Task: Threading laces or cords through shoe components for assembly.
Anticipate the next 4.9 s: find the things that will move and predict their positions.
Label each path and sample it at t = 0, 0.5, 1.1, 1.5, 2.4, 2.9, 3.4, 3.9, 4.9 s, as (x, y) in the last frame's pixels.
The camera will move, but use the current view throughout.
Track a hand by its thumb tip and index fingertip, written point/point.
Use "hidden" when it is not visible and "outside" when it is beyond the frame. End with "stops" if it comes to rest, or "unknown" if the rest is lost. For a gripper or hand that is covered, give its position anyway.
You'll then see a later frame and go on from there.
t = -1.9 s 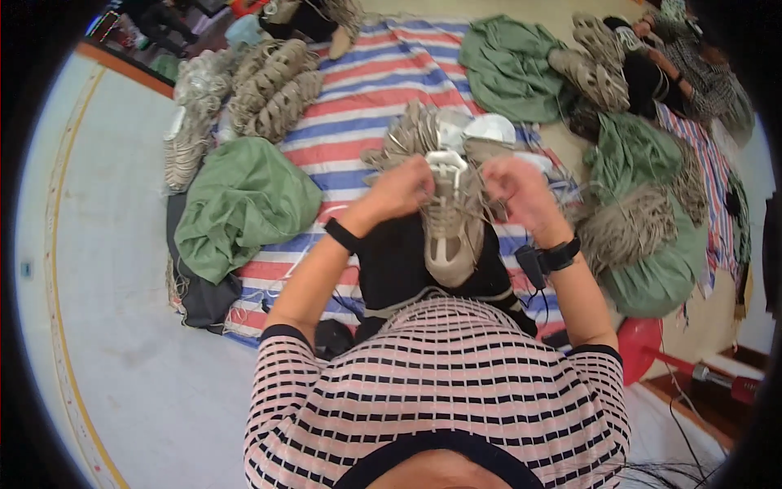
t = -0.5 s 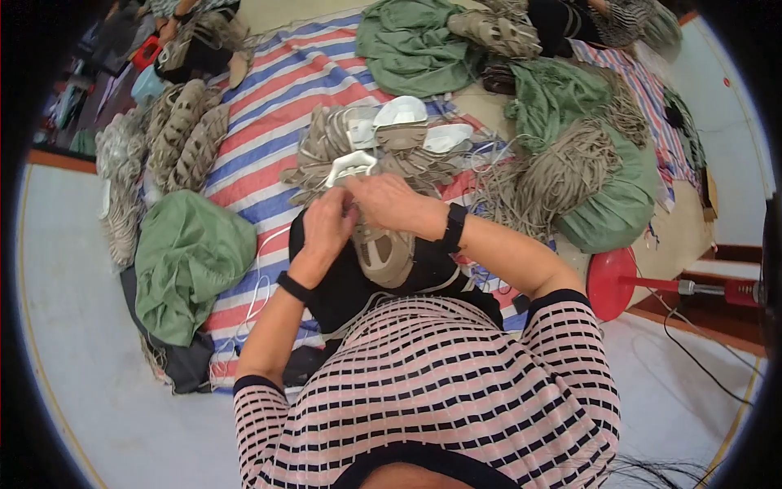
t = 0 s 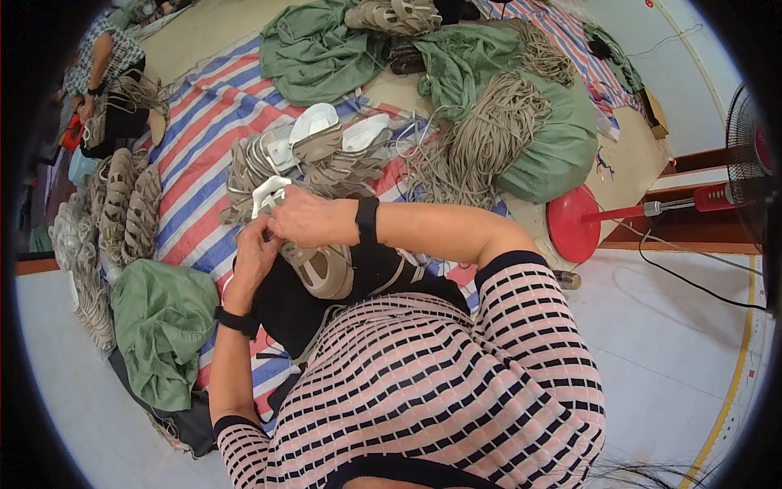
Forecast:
beige sneaker upper with white collar: (308, 248) (316, 238) (317, 238) (317, 238) (309, 236) (306, 238) (307, 237) (306, 238) (319, 237)
beige flat shoelace: (295, 247) (307, 228) stops
left hand: (280, 235)/(276, 226) (283, 215)/(275, 212) (283, 230)/(281, 226) (288, 230)/(286, 226) (319, 245)/(313, 242) (319, 261)/(313, 256) (327, 258)/(322, 254) (331, 256)/(324, 253) (287, 224)/(284, 220)
right hand: (291, 233)/(283, 225) (305, 194)/(316, 200) (298, 205)/(306, 199) (307, 213)/(309, 204) (298, 197)/(298, 201) (310, 208)/(311, 207) (320, 204)/(318, 205) (316, 203)/(313, 206) (307, 205)/(307, 205)

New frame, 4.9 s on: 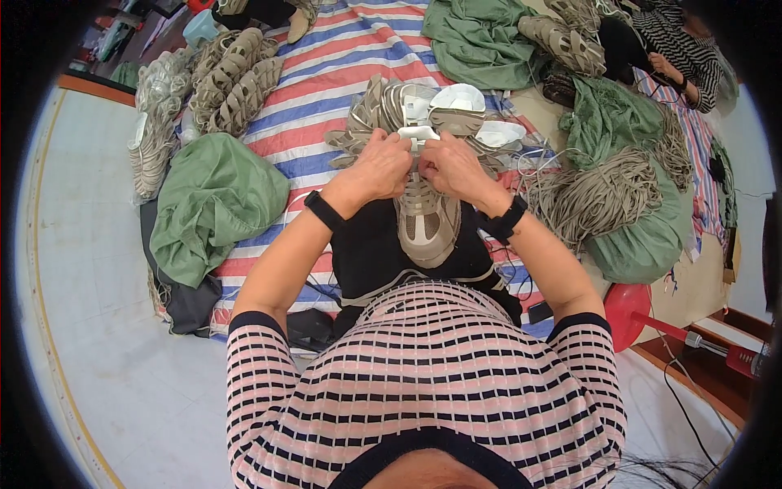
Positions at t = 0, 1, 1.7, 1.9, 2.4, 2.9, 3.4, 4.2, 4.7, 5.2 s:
beige flat shoelace: (419, 191) (404, 191) (430, 209) (432, 208) (423, 190) (420, 196) (422, 196) (418, 193) (423, 194) (416, 199)
left hand: (400, 175)/(399, 170) (191, 278)/(192, 284) (409, 169)/(410, 161) (414, 170)/(417, 164) (406, 179)/(405, 170) (415, 180)/(420, 170) (417, 184)/(422, 174) (406, 173)/(411, 162) (414, 180)/(418, 173) (409, 187)/(412, 176)
right hand: (428, 168)/(428, 168) (428, 220)/(427, 217) (546, 388)/(532, 388) (531, 293)/(516, 290) (430, 154)/(414, 146) (441, 175)/(441, 173) (444, 170)/(439, 170) (428, 186)/(426, 185) (434, 184)/(428, 182) (427, 186)/(427, 185)

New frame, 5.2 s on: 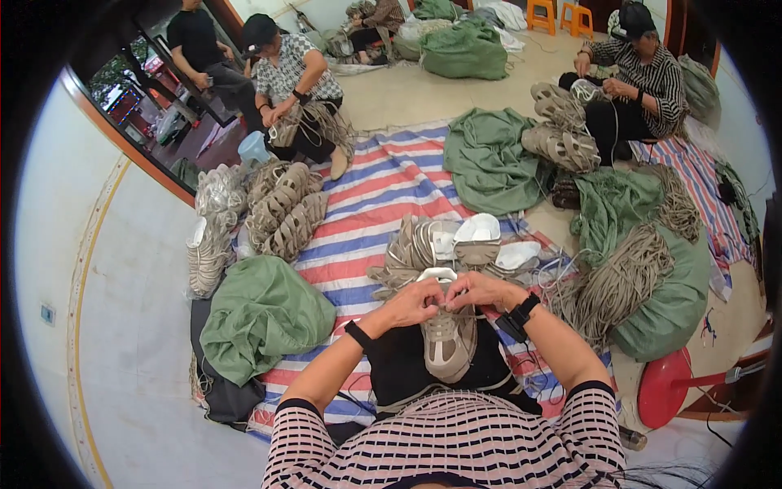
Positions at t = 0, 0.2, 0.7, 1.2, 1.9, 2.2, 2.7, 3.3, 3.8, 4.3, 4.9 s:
beige sneaker upper with white collar: (446, 328) (446, 330) (447, 322) (448, 321) (447, 323) (448, 323) (446, 323) (448, 322) (453, 322) (456, 319) (466, 315)
beige flat shoelace: (442, 320) (444, 322) (443, 314) (441, 316) (442, 316) (442, 315) (441, 317) (443, 313) (448, 317) (452, 306) (463, 305)
left hand: (435, 311)/(438, 301) (435, 312)/(437, 305) (430, 308)/(427, 299) (412, 329)/(421, 318) (434, 305)/(429, 299) (432, 297)/(424, 301) (428, 305)/(424, 308) (415, 303)/(412, 308) (438, 300)/(435, 295) (359, 321)/(355, 334) (268, 370)/(271, 358)
right hand: (450, 309)/(451, 308) (452, 311)/(450, 312) (454, 300)/(453, 301) (454, 301)/(457, 297) (454, 301)/(453, 300) (451, 302)/(451, 300) (450, 304)/(449, 300) (453, 302)/(453, 294) (457, 309)/(458, 302) (533, 295)/(537, 293) (638, 272)/(635, 261)

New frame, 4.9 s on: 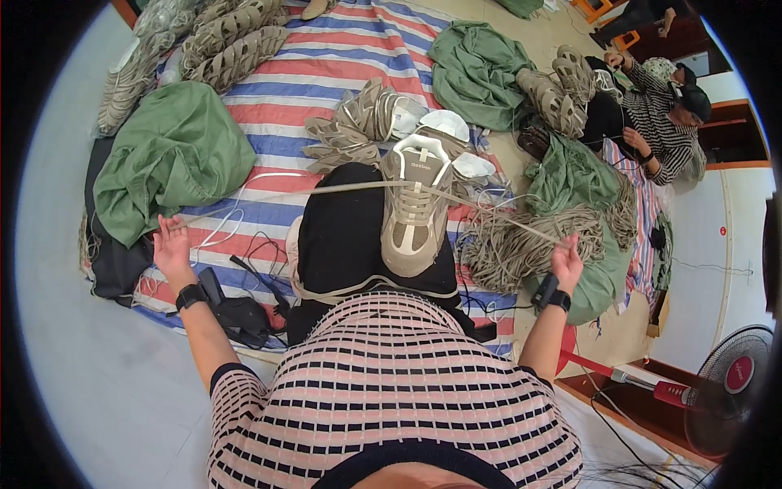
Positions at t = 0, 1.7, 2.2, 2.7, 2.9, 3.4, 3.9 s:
beige flat shoelace: (414, 193) (399, 204) (411, 192) (404, 195) (398, 192) (393, 192) (404, 198)
left hand: (154, 231)/(159, 215) (382, 184)/(374, 188) (375, 184)/(372, 173) (411, 180)/(419, 168) (409, 168)/(412, 164) (283, 165)/(269, 190) (407, 178)/(409, 172)
right hand: (575, 243)/(574, 232) (397, 180)/(395, 173) (532, 140)/(523, 130) (559, 186)/(555, 177) (481, 196)/(467, 168) (436, 169)/(431, 174) (429, 195)/(426, 184)

